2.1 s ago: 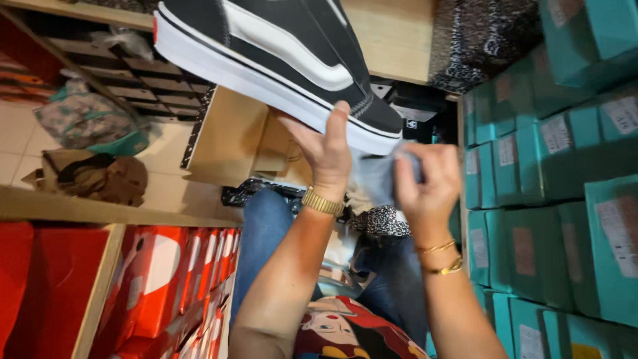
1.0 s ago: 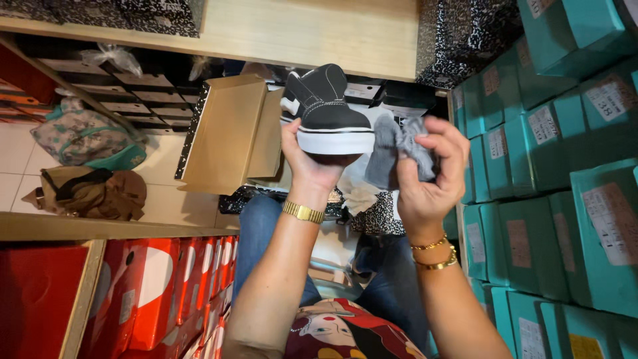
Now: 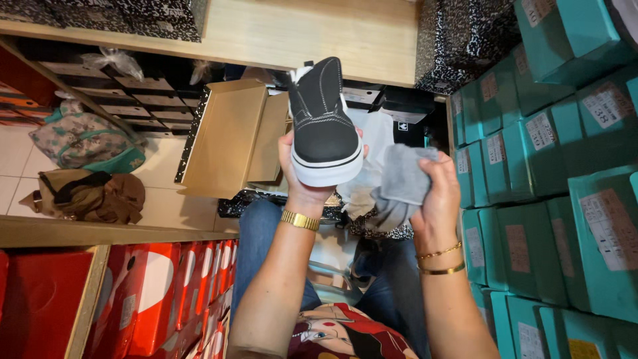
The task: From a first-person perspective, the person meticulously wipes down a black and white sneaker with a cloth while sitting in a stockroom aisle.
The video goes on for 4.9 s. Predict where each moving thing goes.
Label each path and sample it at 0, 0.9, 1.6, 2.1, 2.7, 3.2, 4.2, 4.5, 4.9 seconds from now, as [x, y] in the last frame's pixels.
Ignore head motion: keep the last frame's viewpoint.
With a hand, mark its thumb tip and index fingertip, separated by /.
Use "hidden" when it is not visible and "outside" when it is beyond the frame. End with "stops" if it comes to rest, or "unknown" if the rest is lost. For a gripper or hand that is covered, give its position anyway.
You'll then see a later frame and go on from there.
black and white sneaker: [323, 124] [312, 121] [309, 125] [316, 134] [310, 132] [308, 133] [305, 129] [300, 123] [292, 123]
gray cloth: [403, 184] [355, 199] [346, 203] [369, 175] [397, 191] [359, 187] [349, 208] [354, 207] [339, 231]
left hand: [300, 134]/[332, 121] [294, 136]/[316, 125] [284, 135]/[321, 119] [299, 150]/[320, 127] [311, 146]/[327, 119] [320, 141]/[340, 126] [292, 151]/[308, 132] [288, 150]/[299, 130] [283, 151]/[293, 132]
right hand: [423, 167]/[432, 160] [357, 187]/[358, 180] [351, 183]/[350, 178] [371, 161]/[367, 156] [418, 158]/[420, 149] [357, 167]/[357, 161] [353, 190]/[354, 191] [358, 192]/[360, 191] [334, 216]/[336, 213]

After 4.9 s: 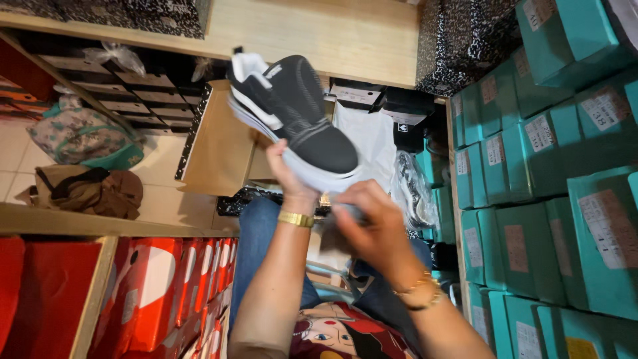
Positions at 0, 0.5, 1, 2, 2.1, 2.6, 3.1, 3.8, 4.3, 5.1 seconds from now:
black and white sneaker: [294, 120] [317, 131] [321, 130] [327, 128] [327, 127] [319, 118] [292, 100] [309, 101] [309, 108] [300, 102]
gray cloth: [339, 227] [367, 190] [374, 181] [376, 198] [374, 204] [373, 209] [369, 201] [393, 196] [388, 196] [396, 204]
left hand: [285, 147]/[294, 129] [293, 153]/[346, 133] [288, 160]/[300, 155] [296, 154]/[347, 130] [293, 151]/[345, 127] [300, 145]/[315, 120] [312, 145]/[295, 122] [313, 132]/[318, 113] [308, 136]/[314, 119] [289, 122]/[300, 105]
right hand: [335, 213]/[336, 210] [368, 165]/[367, 159] [376, 160]/[375, 154] [368, 187]/[367, 184] [367, 191]/[366, 188] [375, 194]/[376, 192] [382, 182]/[382, 183] [410, 171]/[409, 164] [395, 169]/[395, 166] [430, 174]/[430, 167]

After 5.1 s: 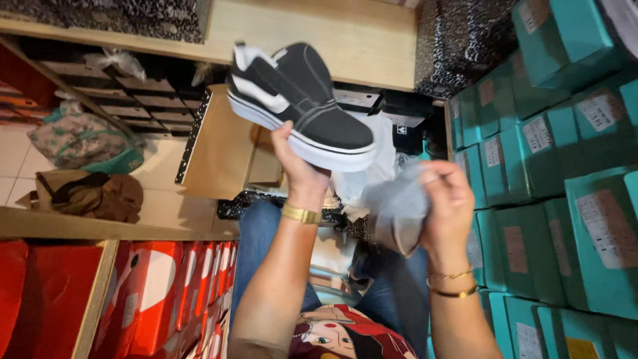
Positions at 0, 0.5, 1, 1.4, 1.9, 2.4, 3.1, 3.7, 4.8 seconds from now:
black and white sneaker: [299, 108] [322, 115] [310, 119] [282, 117] [289, 109] [299, 105] [296, 100] [299, 97] [295, 87]
gray cloth: [397, 207] [394, 173] [373, 186] [356, 203] [406, 204] [377, 187] [356, 171] [365, 171] [341, 147]
left hand: [289, 127]/[300, 111] [299, 135]/[318, 119] [300, 136]/[308, 125] [307, 129]/[271, 135] [317, 128]/[277, 134] [327, 126]/[284, 135] [334, 114]/[276, 117] [329, 114]/[274, 116] [314, 94]/[302, 102]
right hand: [430, 178]/[430, 170] [403, 159]/[413, 155] [391, 163]/[390, 162] [364, 179]/[363, 181] [430, 187]/[418, 176] [375, 189]/[384, 186] [358, 171]/[356, 157] [365, 181]/[361, 170] [340, 160]/[330, 147]

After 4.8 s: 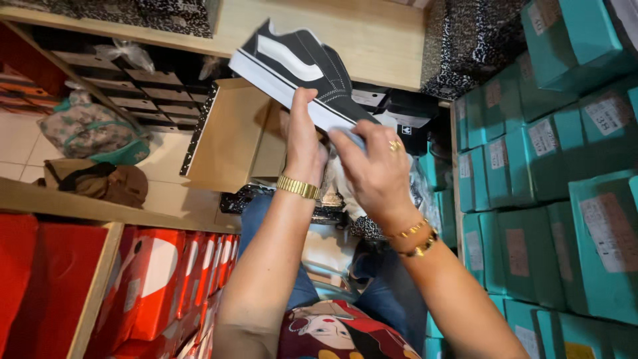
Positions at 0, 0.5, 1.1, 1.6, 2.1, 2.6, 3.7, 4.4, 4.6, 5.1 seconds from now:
black and white sneaker: [301, 80] [306, 66] [319, 75] [319, 76] [298, 85] [292, 80] [284, 100] [320, 123] [328, 117] [339, 126]
gray cloth: [345, 140] [400, 187] [349, 135] [347, 141] [391, 170] [379, 165] [412, 137] [404, 138] [402, 130] [399, 155]
left hand: [320, 87]/[308, 95] [273, 61]/[304, 77] [295, 80]/[317, 73] [297, 83]/[320, 77] [305, 92]/[344, 79] [292, 89]/[331, 76] [288, 112]/[357, 97] [301, 174]/[358, 156] [324, 163]/[376, 147] [337, 137]/[381, 126]
right hand: [343, 152]/[334, 139] [414, 170]/[416, 156] [353, 130]/[347, 115] [359, 139]/[350, 122] [415, 162]/[420, 140] [389, 151]/[405, 135] [428, 107]/[436, 88] [392, 100]/[391, 92] [392, 99]/[390, 90] [386, 137]/[383, 131]

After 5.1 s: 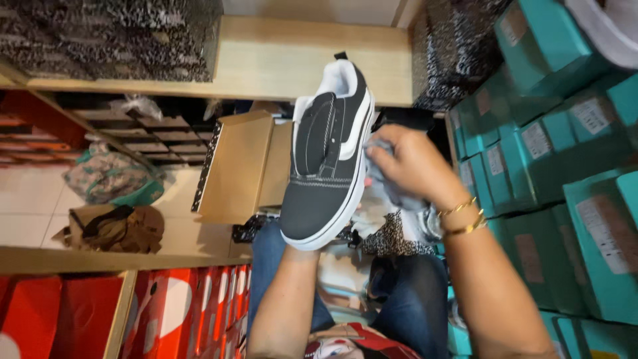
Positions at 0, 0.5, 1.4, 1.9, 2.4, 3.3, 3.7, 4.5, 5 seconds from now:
black and white sneaker: [327, 155] [320, 151] [313, 119] [315, 119] [326, 127] [321, 134] [328, 137] [330, 129] [422, 93]
gray cloth: [389, 175] [377, 218] [444, 229] [402, 240] [337, 166] [428, 180] [404, 180] [376, 194] [468, 173]
left hand: [325, 165]/[367, 150] [314, 158]/[355, 146] [304, 135]/[307, 114] [311, 128]/[312, 116] [329, 128]/[327, 133] [311, 135]/[301, 156] [320, 136]/[313, 154] [336, 137]/[329, 143] [438, 173]/[434, 135]
right hand: [373, 159]/[371, 153] [366, 201]/[365, 191] [451, 195]/[431, 190] [400, 213]/[383, 183] [336, 180]/[332, 168] [455, 156]/[461, 145] [416, 157]/[419, 151] [388, 174]/[388, 165] [528, 151]/[502, 137]

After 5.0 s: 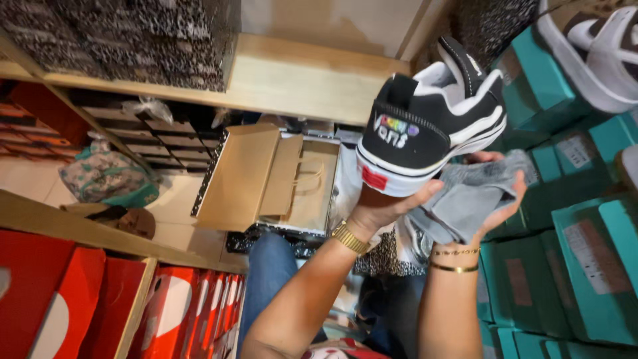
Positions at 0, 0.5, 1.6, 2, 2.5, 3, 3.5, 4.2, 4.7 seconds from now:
black and white sneaker: [431, 122] [465, 139] [341, 177] [313, 170] [310, 167] [314, 169] [272, 144] [275, 125] [280, 121]
gray cloth: [469, 197] [523, 177] [412, 182] [384, 226] [377, 254] [358, 227] [401, 217] [385, 113] [375, 113]
left hand: [442, 194]/[440, 159] [386, 154]/[414, 139] [334, 154]/[357, 152] [320, 169]/[336, 161] [313, 170]/[323, 152] [299, 153]/[307, 126] [242, 137]/[252, 136] [257, 127]/[257, 127] [265, 122]/[262, 125]
right hand: [524, 181]/[500, 167] [484, 142]/[508, 121] [420, 148]/[421, 136] [367, 204]/[362, 198] [363, 242]/[356, 240] [349, 225]/[348, 223] [400, 200]/[399, 199] [407, 103]/[404, 113] [391, 96]/[411, 94]

